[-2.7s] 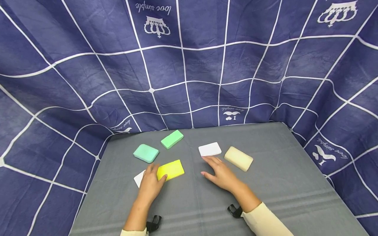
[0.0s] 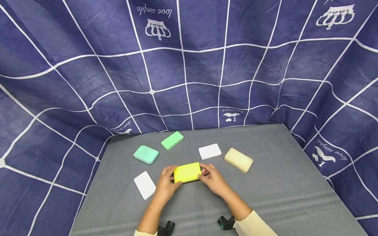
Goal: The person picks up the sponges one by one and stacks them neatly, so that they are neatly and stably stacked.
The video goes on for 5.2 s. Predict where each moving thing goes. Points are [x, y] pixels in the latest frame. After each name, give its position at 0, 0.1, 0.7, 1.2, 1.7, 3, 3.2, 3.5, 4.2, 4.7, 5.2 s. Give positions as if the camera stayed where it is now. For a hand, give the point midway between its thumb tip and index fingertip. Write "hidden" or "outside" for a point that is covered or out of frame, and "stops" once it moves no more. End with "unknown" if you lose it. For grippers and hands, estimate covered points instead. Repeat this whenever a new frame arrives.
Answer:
bright yellow sponge: [187, 172] [189, 172] [193, 174] [193, 175] [196, 173] stops
left hand: [176, 176] [178, 176] [180, 178] [180, 179] [183, 177] stops
right hand: [196, 172] [198, 172] [202, 176] [203, 176] [206, 174] [212, 169] [216, 166] [224, 163] [237, 160] [247, 159] [248, 163]

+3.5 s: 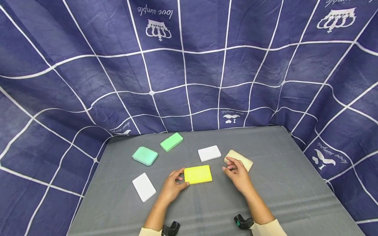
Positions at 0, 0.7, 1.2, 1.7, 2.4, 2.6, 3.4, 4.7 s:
thick beige sponge: [239, 160] [239, 160] [238, 162] [238, 162] [238, 161] [238, 162] [237, 161] [217, 166]
right hand: [223, 165] [237, 162] [247, 161] [248, 165] [247, 168] [247, 168] [247, 167] [226, 169]

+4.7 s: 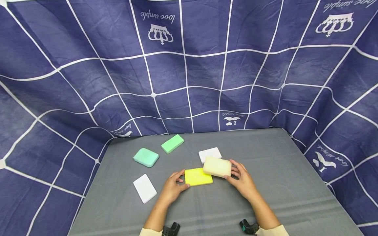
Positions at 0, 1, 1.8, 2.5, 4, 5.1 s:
thick beige sponge: [217, 167] [200, 172] stops
right hand: [227, 170] [208, 173] [205, 173] [205, 174] [205, 174] [217, 156]

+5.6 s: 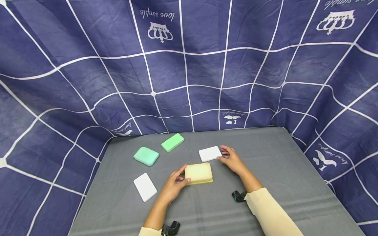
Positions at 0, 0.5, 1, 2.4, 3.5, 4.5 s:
white rectangular sponge: [210, 154] [210, 153] [210, 153] [212, 150] [206, 157] [199, 169]
right hand: [218, 153] [217, 154] [215, 153] [217, 154] [213, 159] [206, 170]

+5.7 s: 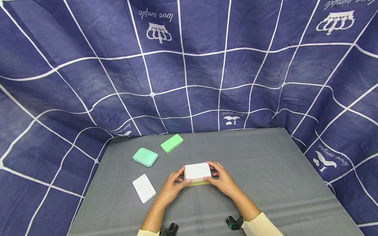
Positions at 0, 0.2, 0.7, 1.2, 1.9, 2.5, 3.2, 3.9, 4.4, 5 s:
left hand: [184, 175] [184, 175] [184, 175] [178, 171] [163, 170] [147, 173] [132, 180] [131, 189] stops

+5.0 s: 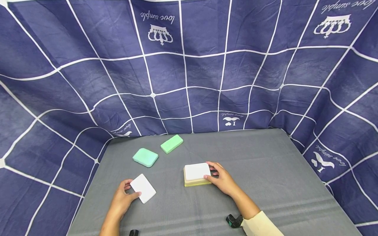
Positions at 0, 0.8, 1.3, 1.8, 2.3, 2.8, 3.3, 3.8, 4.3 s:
white rectangular sponge: [143, 188] [141, 184] [144, 181] [152, 177] [159, 173] [166, 170] [176, 170] [186, 171] [195, 170]
left hand: [132, 189] [130, 184] [133, 181] [140, 177] [146, 176] [154, 174] [165, 173] [176, 172] [185, 172]

